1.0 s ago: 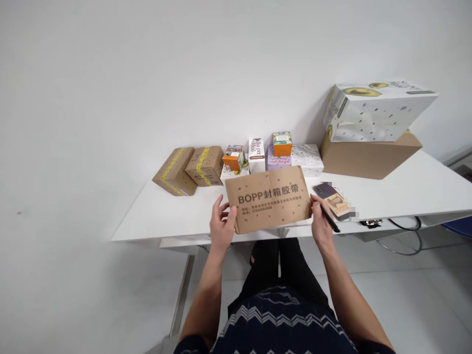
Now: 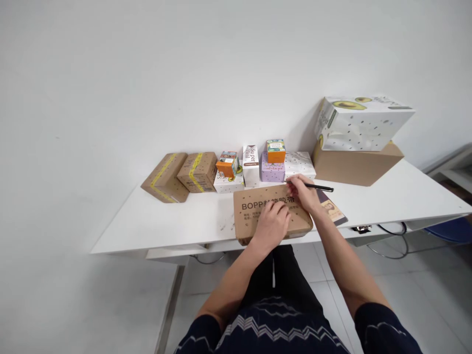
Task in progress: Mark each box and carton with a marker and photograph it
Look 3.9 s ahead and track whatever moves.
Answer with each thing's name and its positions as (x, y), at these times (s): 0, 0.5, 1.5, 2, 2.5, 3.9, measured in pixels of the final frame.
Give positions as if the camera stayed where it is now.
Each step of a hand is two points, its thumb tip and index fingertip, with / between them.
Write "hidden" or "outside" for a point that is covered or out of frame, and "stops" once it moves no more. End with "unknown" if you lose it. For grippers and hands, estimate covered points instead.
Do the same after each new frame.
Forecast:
black marker pen: (313, 186) (308, 187) (304, 192) (303, 194) hidden hidden
smartphone with patterned back: (331, 207) (331, 207) (331, 207) (331, 207) (323, 205) (273, 221)

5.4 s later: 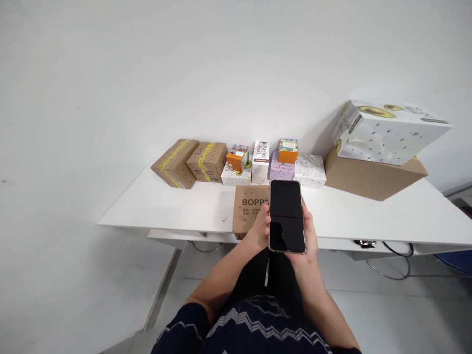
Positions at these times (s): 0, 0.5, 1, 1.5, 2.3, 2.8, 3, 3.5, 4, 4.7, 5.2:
brown cardboard box printed BOPP: hidden (258, 209) (262, 211) (271, 216) (259, 218) (131, 233) (93, 224) (111, 172) (133, 171) stops
dotted cardboard box with yellow tape: (175, 163) (175, 163) (175, 163) (175, 163) (175, 163) (175, 163) (175, 163) (175, 163) (166, 175) (261, 210) (269, 207)
smartphone with patterned back: (287, 216) (287, 216) (302, 215) (343, 217) (335, 220) stops
right hand: (298, 206)/(277, 201) (298, 203)/(274, 197) (317, 205)/(291, 197) (332, 216)/(345, 213) (299, 221)/(291, 215) (195, 225)/(193, 216) (217, 212)/(216, 209) (261, 209)/(259, 214) (262, 209)/(260, 216) (293, 224)/(290, 211) (292, 231)/(299, 212)

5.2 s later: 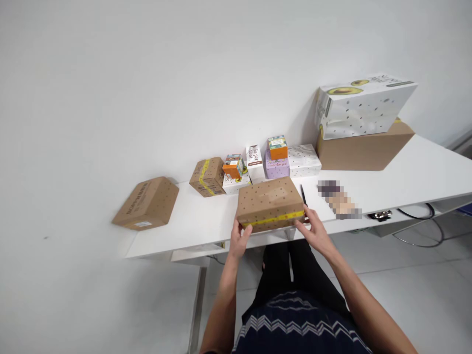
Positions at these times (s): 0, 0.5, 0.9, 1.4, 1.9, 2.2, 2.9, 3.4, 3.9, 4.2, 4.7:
black marker pen: (303, 195) hidden hidden hidden hidden (320, 195) (296, 183) (291, 191) (288, 190) (287, 191) (298, 189)
left hand: (250, 225)/(242, 209) (254, 214)/(244, 203) (254, 216)/(248, 208) (252, 215)/(248, 206) (261, 223)/(260, 213) (275, 218)/(278, 215) (289, 212)/(289, 207) (279, 210)/(280, 206) stops
right hand: (297, 221)/(300, 201) (300, 208)/(302, 194) (300, 215)/(302, 200) (300, 211)/(302, 198) (304, 200)/(306, 199) (317, 195)/(318, 189) (289, 179)/(284, 180) (275, 192)/(272, 193) (272, 192)/(272, 197) (272, 191)/(272, 197) (280, 184)/(279, 189)

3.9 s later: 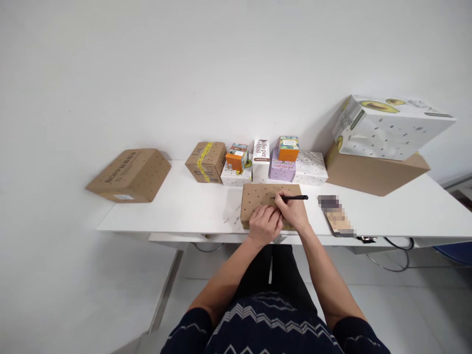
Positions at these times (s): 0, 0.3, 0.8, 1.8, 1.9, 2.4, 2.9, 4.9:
black marker pen: (293, 198) (292, 198) (304, 199) hidden hidden hidden hidden hidden
smartphone with patterned back: (337, 215) (337, 215) (337, 215) (337, 215) (337, 215) (335, 214) (334, 214) (268, 238)
left hand: (280, 217)/(280, 212) (280, 216)/(281, 212) (279, 216)/(280, 213) (276, 217)/(280, 214) (265, 214)/(269, 209) (261, 211)/(263, 208) (262, 208)/(263, 205) (259, 206)/(260, 202)
right hand: (277, 196)/(276, 200) (277, 195)/(275, 200) (288, 190)/(285, 194) (313, 207)/(309, 199) (319, 214)/(318, 207) (333, 216)/(345, 212) (326, 215)/(337, 211) (277, 224)/(255, 224)

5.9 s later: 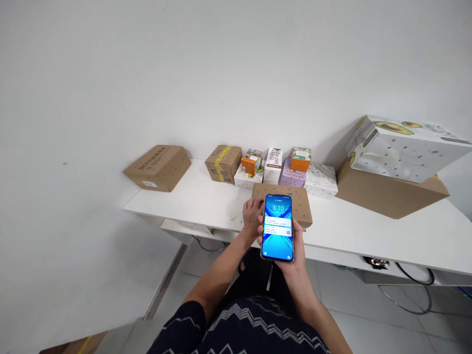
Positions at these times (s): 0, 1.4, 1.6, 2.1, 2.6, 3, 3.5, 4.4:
dotted cardboard box with yellow tape: (282, 205) (205, 208) (181, 199) (181, 178) (178, 177) (194, 165) stops
small printed cardboard box with yellow tape: (223, 163) (223, 163) (223, 163) (223, 163) (223, 163) (223, 163) (224, 163) (275, 215)
smartphone with patterned back: (278, 227) (336, 224) (337, 229) stops
left hand: (268, 207)/(269, 204) (203, 224)/(194, 214) (185, 211)/(174, 204) (186, 187)/(177, 182) (188, 184)/(180, 182) (208, 171)/(197, 157) (230, 173)/(213, 160) (249, 201)/(253, 198)
right hand: (289, 217)/(269, 209) (325, 222)/(336, 218) (319, 217)/(326, 212) (283, 224)/(282, 218) (279, 226)/(277, 221) (279, 226)/(277, 223) (280, 227)/(277, 224) (299, 233)/(294, 221)

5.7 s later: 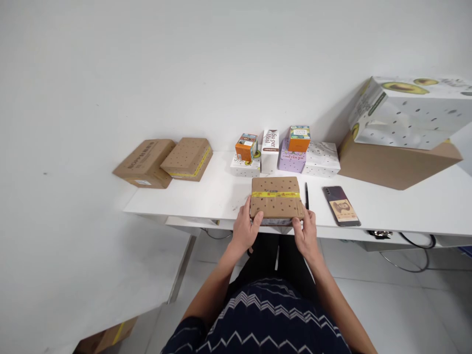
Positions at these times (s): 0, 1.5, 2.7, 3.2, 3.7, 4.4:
black marker pen: (307, 196) (319, 198) (311, 179) (307, 177) (307, 176) (305, 185)
left hand: (260, 213)/(251, 196) (284, 212)/(283, 200) stops
right hand: (295, 218)/(300, 202) (321, 197)/(317, 192) (297, 174)/(293, 179) (294, 174)/(291, 179) (295, 174)/(291, 180) (306, 197)/(303, 187)

